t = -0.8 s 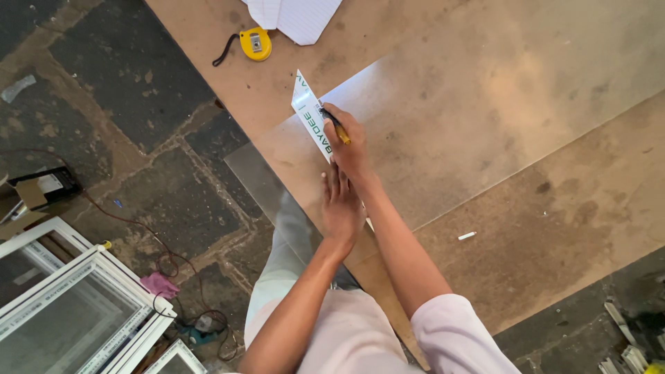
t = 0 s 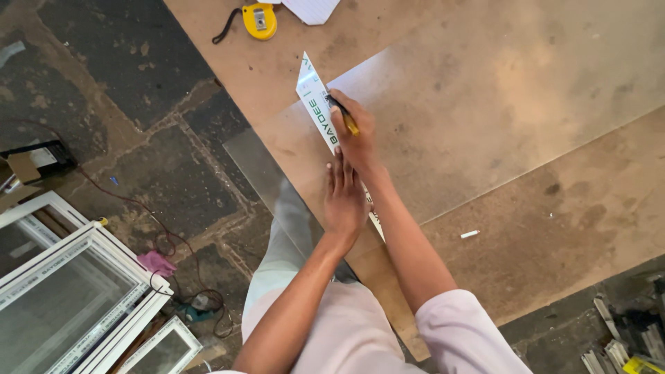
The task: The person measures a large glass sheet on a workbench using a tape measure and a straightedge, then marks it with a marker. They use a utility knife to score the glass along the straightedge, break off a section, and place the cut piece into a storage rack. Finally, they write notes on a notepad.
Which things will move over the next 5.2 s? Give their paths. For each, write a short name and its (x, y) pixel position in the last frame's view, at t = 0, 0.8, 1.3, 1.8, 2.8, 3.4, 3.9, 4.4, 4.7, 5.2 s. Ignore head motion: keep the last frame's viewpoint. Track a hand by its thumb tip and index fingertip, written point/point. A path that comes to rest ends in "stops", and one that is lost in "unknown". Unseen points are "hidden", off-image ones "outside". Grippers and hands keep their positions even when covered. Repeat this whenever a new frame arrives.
white printed PVC straightedge: (342, 154) (357, 174) (363, 202) (354, 228) (454, 328) (481, 300) (483, 291) hidden hidden hidden
yellow and black glass cutter: (344, 114) (407, 232) (435, 285) (363, 317) (401, 371) (423, 352) (465, 300) hidden hidden hidden
large glass sheet: (473, 112) (473, 112) (473, 112) (456, 117) (388, 162) (431, 152) (410, 151) (410, 151) hidden hidden
small rectangular glass pane: hidden hidden hidden hidden hidden hidden (209, 274) (208, 362) outside outside
left hand: (371, 203)/(353, 157) (379, 208)/(351, 154) (368, 224)/(334, 185) (302, 227)/(309, 223) (226, 264)/(232, 261) (245, 264)/(250, 260) (197, 303)/(203, 298) outside/(219, 373) outside outside
right hand: (335, 111)/(334, 94) (397, 222)/(398, 209) (425, 275)/(429, 265) (357, 306)/(370, 304) (399, 355)/(415, 365) (417, 334)/(435, 343) (453, 285)/(475, 290) (419, 253)/(426, 250) (283, 315)/(266, 308) outside

